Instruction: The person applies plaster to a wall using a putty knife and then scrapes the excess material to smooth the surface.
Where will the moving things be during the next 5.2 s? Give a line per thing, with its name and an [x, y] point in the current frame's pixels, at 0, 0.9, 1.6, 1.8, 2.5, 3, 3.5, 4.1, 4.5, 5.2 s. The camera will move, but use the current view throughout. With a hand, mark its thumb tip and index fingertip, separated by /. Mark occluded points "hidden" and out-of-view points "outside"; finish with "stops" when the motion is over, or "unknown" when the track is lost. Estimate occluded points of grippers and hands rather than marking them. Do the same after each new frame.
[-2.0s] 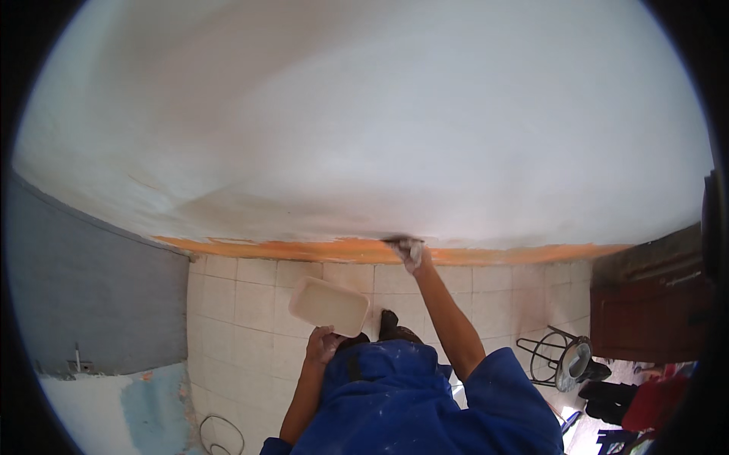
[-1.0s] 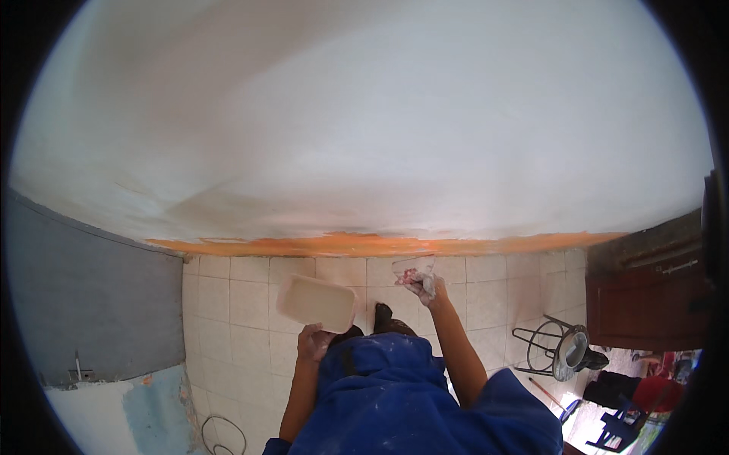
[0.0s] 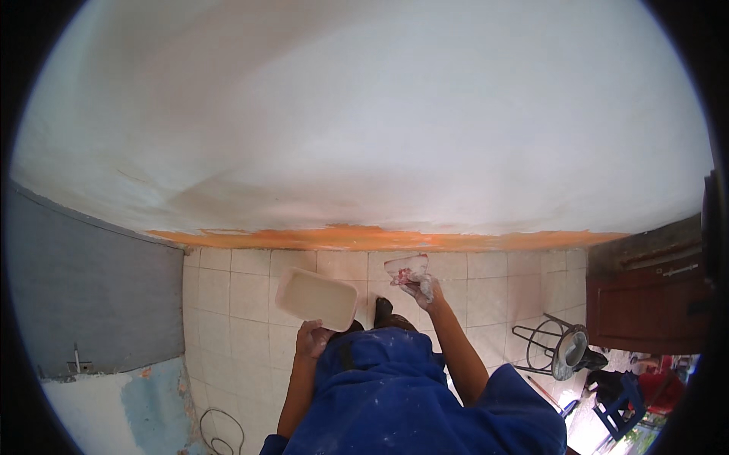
putty knife with red paint patches: [407, 271] [376, 228] [365, 302] [341, 307] [376, 267] [374, 258] [362, 229] [377, 252] [370, 228] [358, 262]
rectangular plastic plaster tub: [317, 300] [297, 308] [327, 300] [319, 293] [318, 302] [296, 312] [293, 307] [290, 313] [292, 312] [297, 308]
left hand: [318, 322]/[324, 307] [298, 330]/[302, 315] [322, 327]/[325, 304] [328, 330]/[329, 304] [316, 327]/[314, 308] [295, 336]/[294, 318] [289, 330]/[294, 311] [287, 337]/[293, 316] [287, 336]/[293, 315] [293, 331]/[299, 310]
right hand: [411, 274]/[408, 270] [378, 229]/[376, 224] [384, 309]/[372, 292] [384, 324]/[363, 316] [390, 282]/[391, 272] [387, 270]/[387, 261] [371, 240]/[369, 236] [382, 267]/[379, 266] [378, 238]/[374, 236] [372, 280]/[370, 275]

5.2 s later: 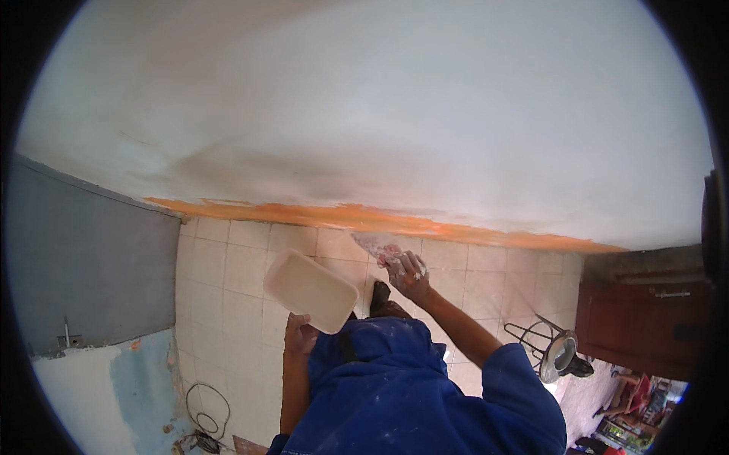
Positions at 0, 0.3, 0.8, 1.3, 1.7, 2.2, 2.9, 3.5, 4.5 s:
putty knife with red paint patches: [378, 248] [397, 258] [386, 235] [417, 241] [411, 260] [411, 249] [426, 233] [404, 237] [364, 298]
rectangular plastic plaster tub: [311, 292] [303, 278] [289, 282] [302, 280] [296, 286] [294, 291] [286, 289] [280, 289] [333, 300]
left hand: [306, 318]/[312, 294] [297, 305]/[306, 283] [281, 308]/[291, 285] [286, 305]/[299, 287] [282, 313]/[296, 293] [280, 319]/[293, 296] [274, 317]/[286, 293] [272, 316]/[283, 293] [317, 329]/[317, 287]
right hand: [391, 267]/[390, 262] [405, 262]/[408, 262] [402, 240]/[395, 241] [429, 241]/[419, 244] [426, 257]/[417, 259] [420, 254]/[415, 252] [440, 242]/[435, 242] [416, 248]/[411, 244] [379, 305]/[385, 279]

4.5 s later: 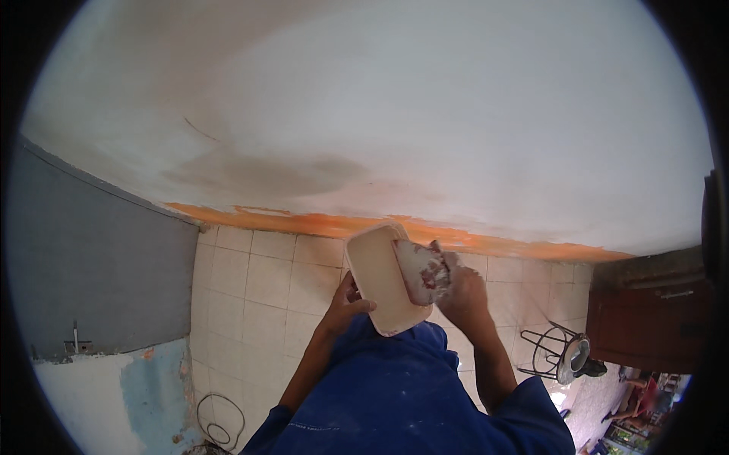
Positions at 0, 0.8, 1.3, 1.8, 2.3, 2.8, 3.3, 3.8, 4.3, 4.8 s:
putty knife with red paint patches: [420, 271] [374, 283] [400, 275] [395, 267] [402, 254] [392, 240] [403, 223] [400, 234] [400, 249] [397, 237]
rectangular plastic plaster tub: [385, 279] [369, 278] [361, 274] [360, 260] [379, 258] [379, 255] [390, 245] stops
left hand: [371, 306]/[368, 268] [358, 306]/[362, 272] [350, 299]/[358, 274] [356, 284]/[359, 264] [386, 277]/[388, 273] [393, 267]/[394, 267] [401, 255]/[400, 254] [397, 254]/[400, 253] stops
right hand: [434, 276]/[438, 253] [390, 286]/[393, 269] [426, 266]/[419, 266] [412, 282]/[410, 273] [409, 266]/[408, 258] [409, 247]/[404, 242] [428, 229]/[416, 226] [421, 237]/[409, 234] [419, 251]/[410, 250] [420, 249]/[408, 248]

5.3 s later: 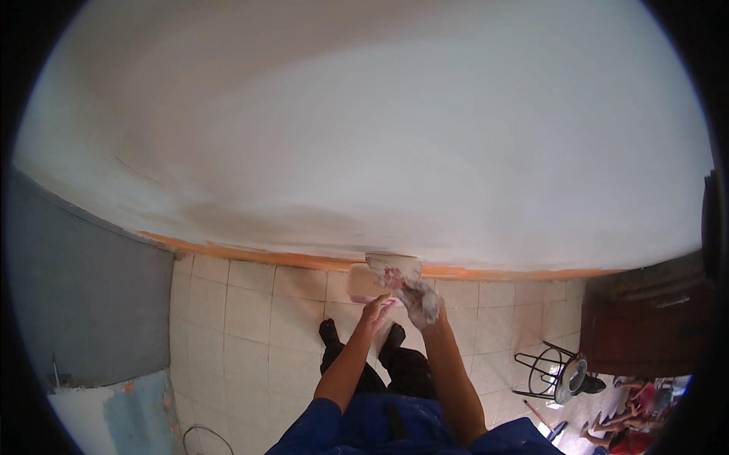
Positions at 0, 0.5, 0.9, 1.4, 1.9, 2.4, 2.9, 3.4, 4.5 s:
putty knife with red paint patches: [394, 271] [380, 263] [368, 294] [392, 294] [415, 266] [398, 265] [418, 304] [437, 260] [440, 281]
rectangular plastic plaster tub: [376, 284] [371, 290] [368, 286] [370, 291] [380, 292] [382, 291] [381, 291] [388, 296] [383, 299]
left hand: [388, 296]/[385, 290] [380, 300]/[380, 298] [378, 299]/[377, 296] [380, 303]/[378, 299] [388, 303]/[387, 298] [390, 303]/[389, 300] [391, 306]/[388, 301] [398, 307]/[395, 302] [392, 314]/[392, 311]
right hand: [417, 284]/[404, 281] [403, 264]/[390, 261] [394, 290]/[385, 290] [416, 305]/[405, 304] [438, 275]/[426, 271] [420, 271]/[407, 269] [439, 309]/[429, 309] [452, 257]/[442, 253] [464, 298]/[451, 296]

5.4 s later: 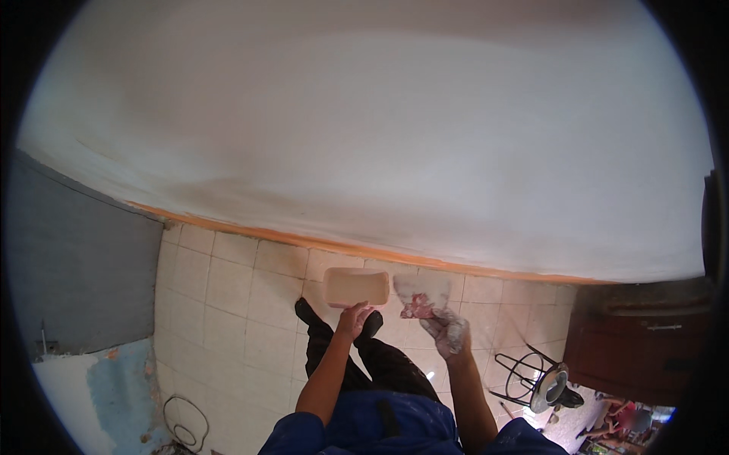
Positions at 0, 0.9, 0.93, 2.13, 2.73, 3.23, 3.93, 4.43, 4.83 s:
putty knife with red paint patches: [421, 296] [415, 305] [416, 303] [393, 275] [426, 272] [377, 254] [349, 286] [340, 236] [320, 302]
rectangular plastic plaster tub: [357, 288] [352, 295] [352, 295] [351, 299] [345, 304] [327, 309] [307, 308] [301, 312] [294, 306]
left hand: [363, 303]/[363, 299] [360, 311]/[360, 306] [360, 311]/[360, 306] [358, 315]/[357, 308] [353, 320]/[352, 314] [333, 325]/[331, 316] [312, 325]/[314, 318] [305, 330]/[306, 322] [301, 330]/[300, 316]
right hand: [441, 308]/[431, 305] [434, 310]/[426, 307] [433, 309]/[424, 307] [415, 281]/[403, 280] [456, 295]/[443, 293] [394, 260]/[382, 259] [372, 292]/[360, 291] [377, 250]/[362, 245] [340, 325]/[336, 320]

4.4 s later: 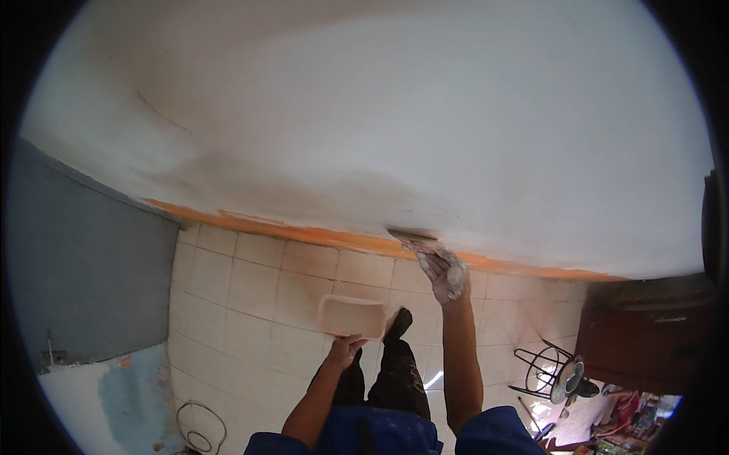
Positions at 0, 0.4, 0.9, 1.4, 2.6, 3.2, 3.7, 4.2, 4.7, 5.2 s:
putty knife with red paint patches: [415, 240] [403, 307] [366, 269] [370, 234] [365, 250] [366, 278] [370, 234] [370, 240] [372, 274] [398, 271]
rectangular plastic plaster tub: [352, 317] [350, 313] [337, 315] [312, 308] [308, 308] stops
left hand: [358, 336]/[357, 327] [360, 336]/[356, 322] [343, 337]/[339, 323] [315, 331]/[313, 316] [308, 332]/[309, 317] stops
right hand: [453, 253]/[436, 249] [427, 328]/[419, 324] [388, 274]/[376, 272] [402, 244]/[387, 240] [384, 261]/[376, 260] [389, 289]/[381, 289] [397, 237]/[386, 236] [393, 246]/[383, 246] [389, 282]/[383, 280] [419, 293]/[411, 289]

